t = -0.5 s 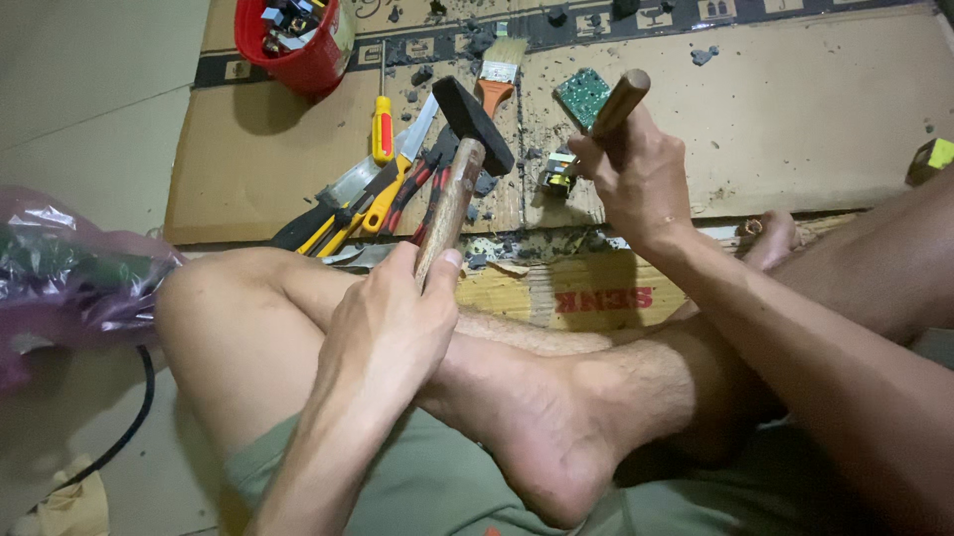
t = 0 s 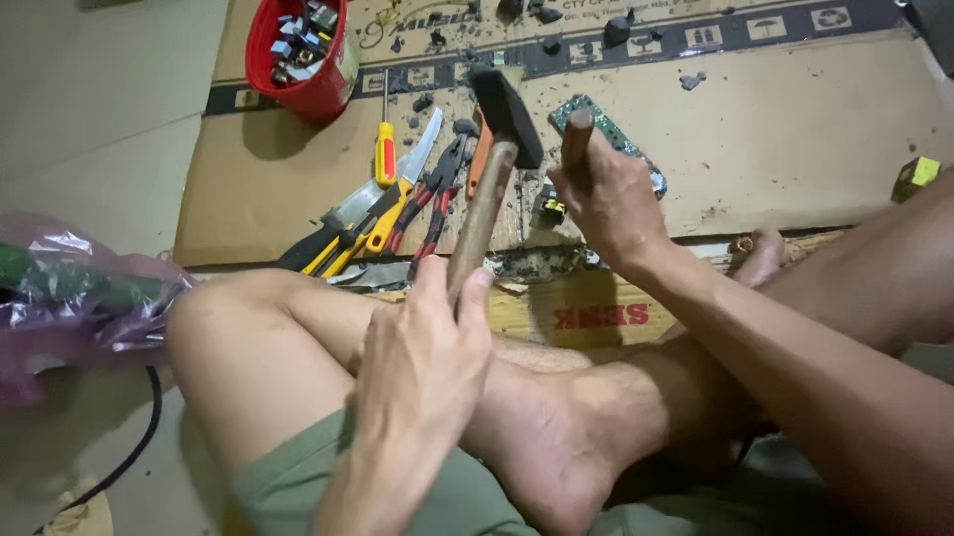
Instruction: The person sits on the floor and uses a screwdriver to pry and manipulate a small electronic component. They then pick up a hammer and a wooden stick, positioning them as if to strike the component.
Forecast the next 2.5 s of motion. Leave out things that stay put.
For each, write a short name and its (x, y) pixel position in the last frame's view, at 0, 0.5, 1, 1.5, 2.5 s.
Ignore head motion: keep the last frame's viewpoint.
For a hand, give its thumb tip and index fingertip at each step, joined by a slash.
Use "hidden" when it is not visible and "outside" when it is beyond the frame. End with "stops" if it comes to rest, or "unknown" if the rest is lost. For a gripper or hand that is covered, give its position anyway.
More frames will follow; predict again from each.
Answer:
hammer with wooden handle: (486, 201) (474, 206) (474, 210) (491, 187) (523, 96)
wooden stick-like tool: (575, 149) (599, 127) (587, 135) (565, 146) (561, 163)
left hand: (480, 272)/(456, 295) (470, 290)/(450, 304) (471, 291)/(449, 305) (488, 280)/(460, 271) (515, 213)/(472, 230)
right hand: (558, 173)/(577, 162) (568, 143)/(579, 150) (562, 155)/(579, 160) (553, 170)/(566, 166) (551, 175)/(563, 169)

